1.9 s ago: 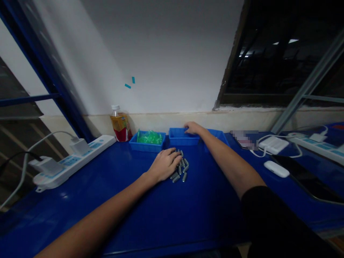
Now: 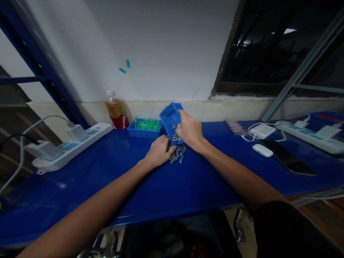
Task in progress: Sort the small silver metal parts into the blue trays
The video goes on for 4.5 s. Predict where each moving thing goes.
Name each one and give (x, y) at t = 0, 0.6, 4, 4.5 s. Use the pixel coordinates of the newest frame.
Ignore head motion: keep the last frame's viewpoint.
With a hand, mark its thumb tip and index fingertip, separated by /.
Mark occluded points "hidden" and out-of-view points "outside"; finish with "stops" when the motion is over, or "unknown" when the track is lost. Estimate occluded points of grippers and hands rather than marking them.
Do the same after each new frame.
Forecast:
blue plastic tray: (173, 123) (168, 121) (207, 123) (207, 124)
bunch of small silver screws: (176, 137) (176, 146) (172, 143) (172, 143)
bunch of green plastic packets: (147, 125) (147, 125) (147, 127) (145, 113)
left hand: (175, 147)/(172, 141) (176, 147)/(173, 145) (155, 125)/(151, 123) (153, 108)/(149, 99)
right hand: (181, 124)/(178, 112) (178, 129)/(170, 115) (205, 124)/(205, 125) (204, 124)/(205, 125)

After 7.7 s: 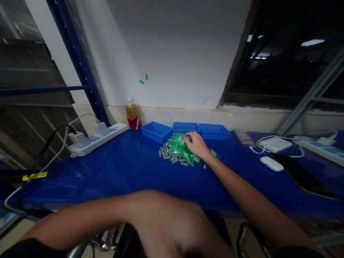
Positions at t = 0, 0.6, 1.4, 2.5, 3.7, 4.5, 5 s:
blue plastic tray: (157, 131) (155, 126) (151, 125) stops
small green plastic packet: hidden hidden hidden (160, 135) (162, 128) (171, 138) (155, 125)
left hand: outside (168, 133)/(171, 126) (175, 129)/(176, 129) (162, 134)/(159, 131) (161, 130)/(158, 129) (175, 130)/(176, 134) (161, 128)/(156, 123)
right hand: (184, 137)/(185, 137) (192, 126)/(197, 123) (188, 129)/(189, 128) (178, 145)/(180, 138) (184, 137)/(182, 129) (183, 140)/(173, 135) (178, 143)/(178, 135)

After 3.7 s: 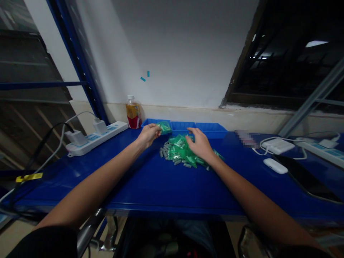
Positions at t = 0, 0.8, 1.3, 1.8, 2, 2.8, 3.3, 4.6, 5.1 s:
small green plastic packet: (164, 128) (174, 139) (157, 125) (153, 125) (153, 125) (153, 125) (153, 125) (153, 125) hidden
small green plastic packet: hidden hidden hidden (187, 137) (195, 125) (195, 127) (194, 128) (194, 129) (184, 122)
left hand: (162, 130)/(160, 129) (177, 131)/(179, 135) (162, 128)/(157, 123) (170, 132)/(171, 127) (176, 133)/(175, 123) (174, 132)/(175, 129) (173, 133)/(173, 128) (173, 135)/(172, 129) (182, 116)/(183, 125)
right hand: (186, 138)/(185, 130) (185, 141)/(176, 135) (180, 144)/(180, 135) (188, 137)/(187, 137) (197, 124)/(197, 128) (198, 124)/(197, 128) (198, 125)/(197, 129) (196, 127)/(196, 130) (187, 126)/(186, 126)

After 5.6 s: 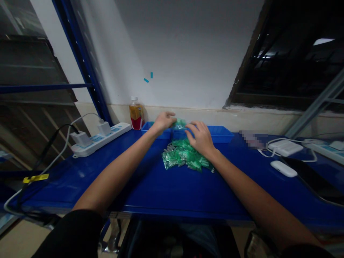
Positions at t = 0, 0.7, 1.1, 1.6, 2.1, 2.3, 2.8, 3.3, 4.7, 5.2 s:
small green plastic packet: hidden (189, 133) (184, 115) (159, 127) (156, 128) stops
small green plastic packet: hidden hidden hidden hidden hidden hidden (178, 144) (192, 127) hidden hidden
left hand: (175, 120)/(175, 116) (173, 121)/(169, 128) (179, 121)/(182, 122) (156, 125)/(158, 124) (178, 134)/(174, 129) (177, 136)/(174, 130) (178, 145)/(169, 146) (185, 129)/(188, 131) unknown
right hand: (187, 132)/(185, 128) (193, 130)/(191, 131) (188, 129)/(184, 128) (197, 131)/(197, 129) (194, 133)/(197, 130) (195, 133)/(197, 131) (182, 143)/(183, 143) (197, 121)/(184, 133) (184, 143)/(181, 140) (182, 148)/(181, 139)

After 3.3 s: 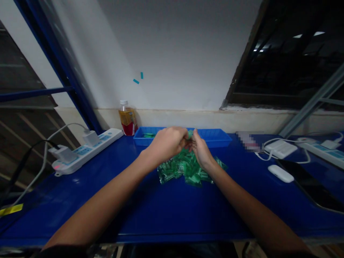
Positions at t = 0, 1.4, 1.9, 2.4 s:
right hand: (195, 130)/(182, 142) (181, 152)/(178, 149) (180, 157)/(178, 146) (182, 153)/(180, 149)

